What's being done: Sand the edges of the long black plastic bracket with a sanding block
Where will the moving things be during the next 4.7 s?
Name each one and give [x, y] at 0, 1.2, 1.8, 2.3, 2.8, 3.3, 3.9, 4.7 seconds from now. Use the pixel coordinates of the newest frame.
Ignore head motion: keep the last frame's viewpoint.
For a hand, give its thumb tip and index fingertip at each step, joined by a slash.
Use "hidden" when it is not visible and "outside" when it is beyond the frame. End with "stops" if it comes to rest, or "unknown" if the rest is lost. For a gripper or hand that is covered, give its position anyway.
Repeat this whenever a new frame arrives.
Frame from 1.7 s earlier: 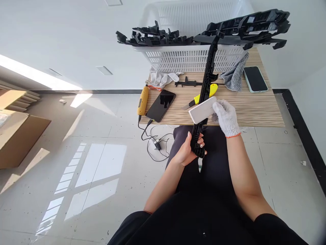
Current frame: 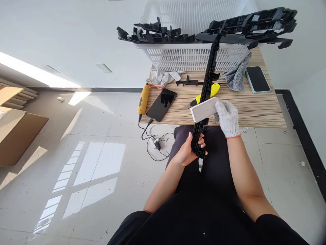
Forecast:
long black plastic bracket: [207, 89] [208, 89] [205, 88] [207, 88] [206, 89] [203, 86] [204, 86] [203, 84]
white and grey sanding block: [205, 110] [220, 101] [212, 104] [211, 103] [209, 106] [205, 108] [244, 100] [203, 125]
left hand: [191, 129]/[202, 136] [194, 130]/[202, 137] [191, 128]/[201, 136] [193, 129]/[203, 136] [193, 130]/[204, 136] [193, 129]/[204, 135] [193, 130]/[208, 134] [194, 133]/[200, 126]
right hand: [217, 98]/[219, 106] [241, 92]/[225, 100] [221, 102]/[223, 91] [220, 99]/[219, 91] [218, 102]/[217, 94] [215, 105]/[215, 99] [234, 107]/[233, 113] [208, 120]/[210, 119]

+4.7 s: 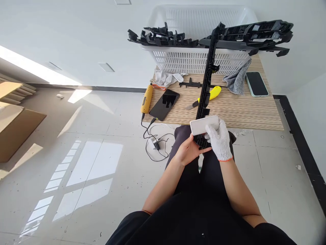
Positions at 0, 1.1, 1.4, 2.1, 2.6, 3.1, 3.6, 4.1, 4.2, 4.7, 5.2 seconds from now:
long black plastic bracket: [206, 86] [199, 87] [198, 87] [209, 85] [209, 79] [207, 81] [201, 81] [200, 82] [199, 82] [197, 81] [195, 81]
white and grey sanding block: [204, 125] [199, 131] [201, 130] [202, 130] [212, 115] [207, 120] [202, 126] [203, 126] [200, 129] [200, 133] [201, 130]
left hand: [196, 133]/[202, 127] [195, 138]/[204, 135] [200, 145]/[207, 138] [204, 145]/[210, 141] [212, 140]/[207, 137] [209, 141]/[206, 142] [207, 139]/[203, 146] stops
right hand: [209, 121]/[211, 120] [208, 117]/[206, 126] [209, 117]/[203, 127] [213, 119]/[211, 127] [219, 115]/[211, 120] unknown

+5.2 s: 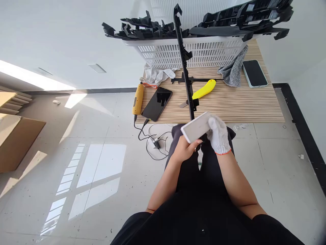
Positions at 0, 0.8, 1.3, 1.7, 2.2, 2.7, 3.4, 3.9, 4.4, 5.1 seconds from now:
long black plastic bracket: [186, 76] [186, 76] [189, 75] [189, 76] [190, 75] [188, 75] [189, 75] [189, 73] [185, 71] [195, 70]
white and grey sanding block: [196, 128] [205, 122] [199, 129] [196, 130] [196, 128] [199, 124] [199, 129] [215, 117] [210, 134] [202, 129]
left hand: [202, 139]/[199, 143] [199, 137]/[197, 131] [201, 138]/[197, 143] [202, 138]/[198, 144] [203, 139]/[200, 142] [201, 138]/[200, 135] [201, 138]/[199, 134] [194, 136]/[197, 132] [183, 129]/[195, 128] [190, 132]/[193, 135]
right hand: [209, 117]/[206, 123] [217, 114]/[216, 126] [206, 123]/[206, 116] [204, 119]/[204, 112] [205, 119]/[207, 111] [205, 118]/[207, 110] [206, 123]/[206, 113] [214, 121]/[214, 124] [211, 128]/[213, 134] [205, 122]/[204, 113]

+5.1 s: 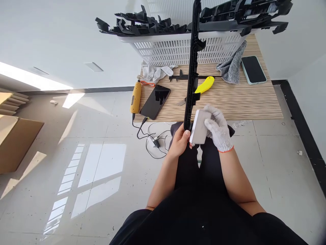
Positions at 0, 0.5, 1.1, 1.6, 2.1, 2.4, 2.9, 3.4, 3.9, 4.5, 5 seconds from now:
white and grey sanding block: [200, 127] [198, 134] [197, 129] [195, 126] [198, 123] [196, 127] [196, 128] [197, 127] [195, 128] [192, 137] [193, 137]
left hand: [189, 130]/[191, 133] [174, 124]/[191, 126] [180, 124]/[190, 126] [180, 123]/[190, 124] stops
right hand: [203, 119]/[203, 111] [199, 125]/[196, 116] [201, 120]/[201, 112] [199, 120]/[200, 112] [202, 118]/[203, 111] [199, 120]/[200, 114] [199, 121]/[200, 114] [200, 121]/[202, 114] [199, 121]/[199, 115] [195, 127]/[196, 120] [196, 125]/[197, 120]

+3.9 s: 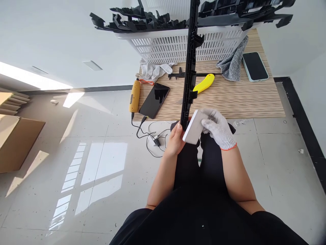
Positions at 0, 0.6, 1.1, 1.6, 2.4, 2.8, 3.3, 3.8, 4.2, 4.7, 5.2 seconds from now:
long black plastic bracket: [191, 64] [189, 64] [188, 64] [188, 64] [188, 65] [187, 66] [187, 66] [187, 65] [187, 66] [183, 65] [183, 65]
white and grey sanding block: [195, 127] [192, 136] [192, 136] [191, 139] [194, 134] [198, 132] [199, 131] [199, 126] [199, 136] [196, 131] [196, 129]
left hand: [180, 122]/[190, 121] [179, 122]/[189, 122] [180, 122]/[188, 121] [179, 122]/[190, 121] [180, 123]/[188, 121] [189, 129]/[190, 128] [189, 127]/[192, 127] [183, 125]/[191, 124] [184, 124]/[187, 124] stops
right hand: [199, 120]/[199, 114] [195, 126]/[196, 119] [196, 124]/[196, 119] [195, 125]/[195, 122] [198, 118]/[197, 116] [197, 121]/[196, 116] [198, 122]/[198, 113] [199, 118]/[201, 110] [195, 125]/[197, 117] [196, 121]/[199, 112] [198, 122]/[200, 113]

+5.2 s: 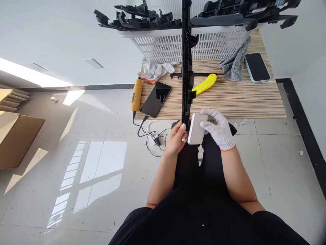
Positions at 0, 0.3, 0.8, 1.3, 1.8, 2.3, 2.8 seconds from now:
long black plastic bracket: [186, 64] [187, 64] [188, 64] [190, 64] [191, 63] [192, 63] [195, 64]
white and grey sanding block: [198, 129] [200, 122] [201, 121] [200, 124] [200, 120] [199, 123] [199, 130]
right hand: [200, 121]/[202, 112] [203, 116]/[205, 108] [206, 113]/[208, 107] [204, 117]/[205, 110] [206, 114]/[208, 107] [206, 115]/[208, 109] [204, 118]/[202, 114]

